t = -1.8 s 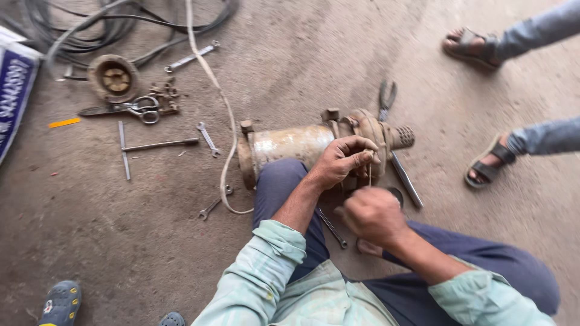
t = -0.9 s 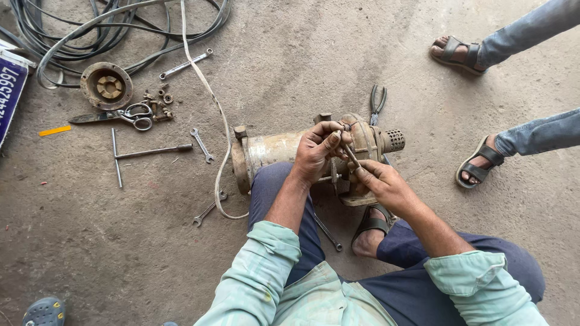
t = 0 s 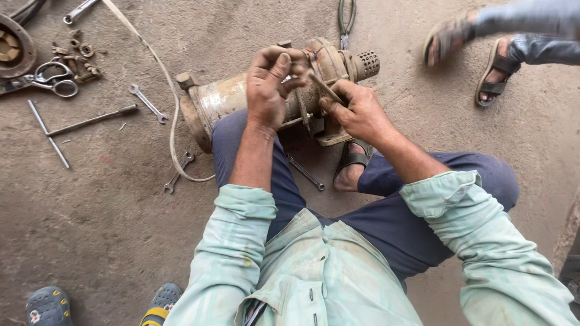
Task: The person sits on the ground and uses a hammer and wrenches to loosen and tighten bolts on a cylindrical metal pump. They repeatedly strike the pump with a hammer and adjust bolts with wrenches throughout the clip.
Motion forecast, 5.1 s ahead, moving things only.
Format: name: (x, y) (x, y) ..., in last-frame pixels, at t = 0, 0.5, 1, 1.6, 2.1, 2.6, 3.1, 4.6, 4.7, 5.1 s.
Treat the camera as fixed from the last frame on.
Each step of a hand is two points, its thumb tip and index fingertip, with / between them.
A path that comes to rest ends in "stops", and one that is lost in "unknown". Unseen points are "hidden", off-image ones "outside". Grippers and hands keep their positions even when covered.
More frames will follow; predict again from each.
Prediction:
long threaded metal tie rod: (326, 90) (364, 60) (156, 134) (138, 120) (185, 96) (192, 92) (217, 82) (235, 77) (235, 76) (236, 67)
left hand: (283, 66)/(283, 59) (323, 101)/(313, 80) (151, 150)/(147, 148) (138, 124)/(133, 127) (183, 97)/(180, 97) (146, 102)/(133, 97) (174, 100)/(173, 100) (182, 94)/(181, 92) (184, 95)/(182, 93) (193, 80)/(194, 79)
right hand: (325, 101)/(330, 102) (368, 42)/(340, 70) (306, 130)/(302, 112) (306, 135)/(304, 119) (294, 129)/(293, 118) (238, 85)/(237, 75) (218, 85)/(217, 79) (221, 79)/(228, 75) (227, 78)/(231, 75) (249, 64)/(242, 57)

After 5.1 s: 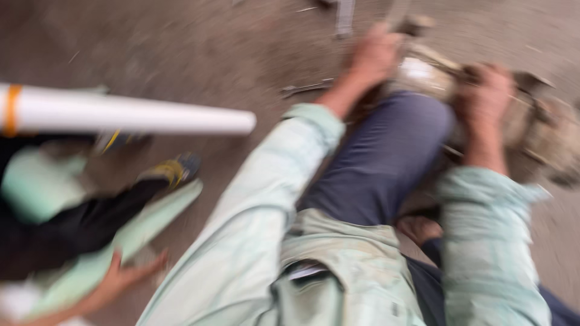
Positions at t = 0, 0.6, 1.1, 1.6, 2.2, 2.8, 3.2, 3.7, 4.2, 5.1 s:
long threaded metal tie rod: (449, 65) (448, 70) (448, 74) (451, 72) (451, 74) (440, 73) stops
left hand: (402, 39)/(403, 38) (486, 35)/(471, 4) (534, 104)/(522, 78) (523, 108)/(500, 114) (521, 104)/(507, 113) (467, 93)/(466, 86) (462, 89)/(466, 86) (462, 88)/(464, 82) (465, 91)/(469, 80) (474, 88)/(475, 85)
right hand: (462, 73)/(464, 61) (447, 82)/(461, 73) (496, 119)/(498, 119) (519, 113)/(522, 107) (509, 120)/(525, 108) (518, 117)/(528, 108) (517, 116)/(526, 100) (516, 115)/(530, 101) (517, 116)/(529, 101) (514, 114)/(523, 104)

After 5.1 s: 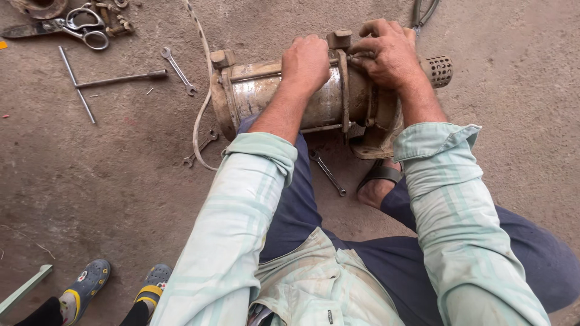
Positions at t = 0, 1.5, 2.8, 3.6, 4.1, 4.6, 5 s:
left hand: (313, 63)/(313, 59) (321, 57)/(325, 53) (321, 71)/(321, 65) stops

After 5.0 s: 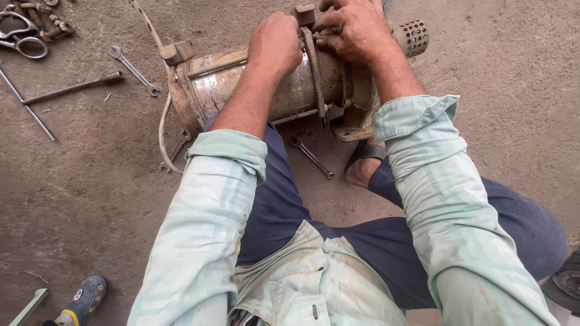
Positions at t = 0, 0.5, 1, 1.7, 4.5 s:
long threaded metal tie rod: (245, 62) (244, 62) (245, 60) (244, 61) (264, 57)
left hand: (287, 45)/(286, 40) (291, 48)/(289, 37) (290, 48)/(293, 37) (292, 43)/(293, 34) (297, 36)/(296, 38)
right hand: (320, 42)/(317, 28) (319, 37)/(319, 27) (319, 34)/(317, 22) (316, 36)/(315, 26) (347, 25)/(334, 15)

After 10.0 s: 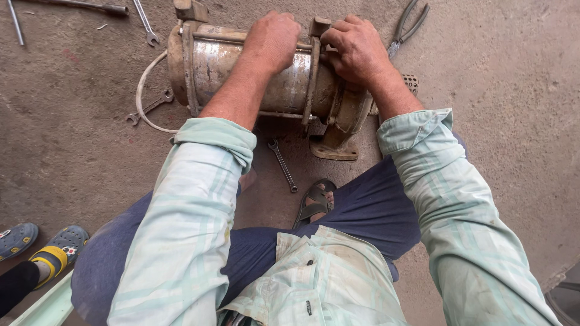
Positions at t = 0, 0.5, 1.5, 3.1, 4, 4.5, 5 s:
long threaded metal tie rod: (251, 43) (249, 46) (252, 44) (253, 44) (262, 36) stops
right hand: (324, 54)/(325, 42) (324, 54)/(328, 41) (321, 55)/(323, 41) (324, 54)/(327, 40) (340, 21)/(341, 26) (283, 180)/(297, 169) (274, 159)/(280, 166)

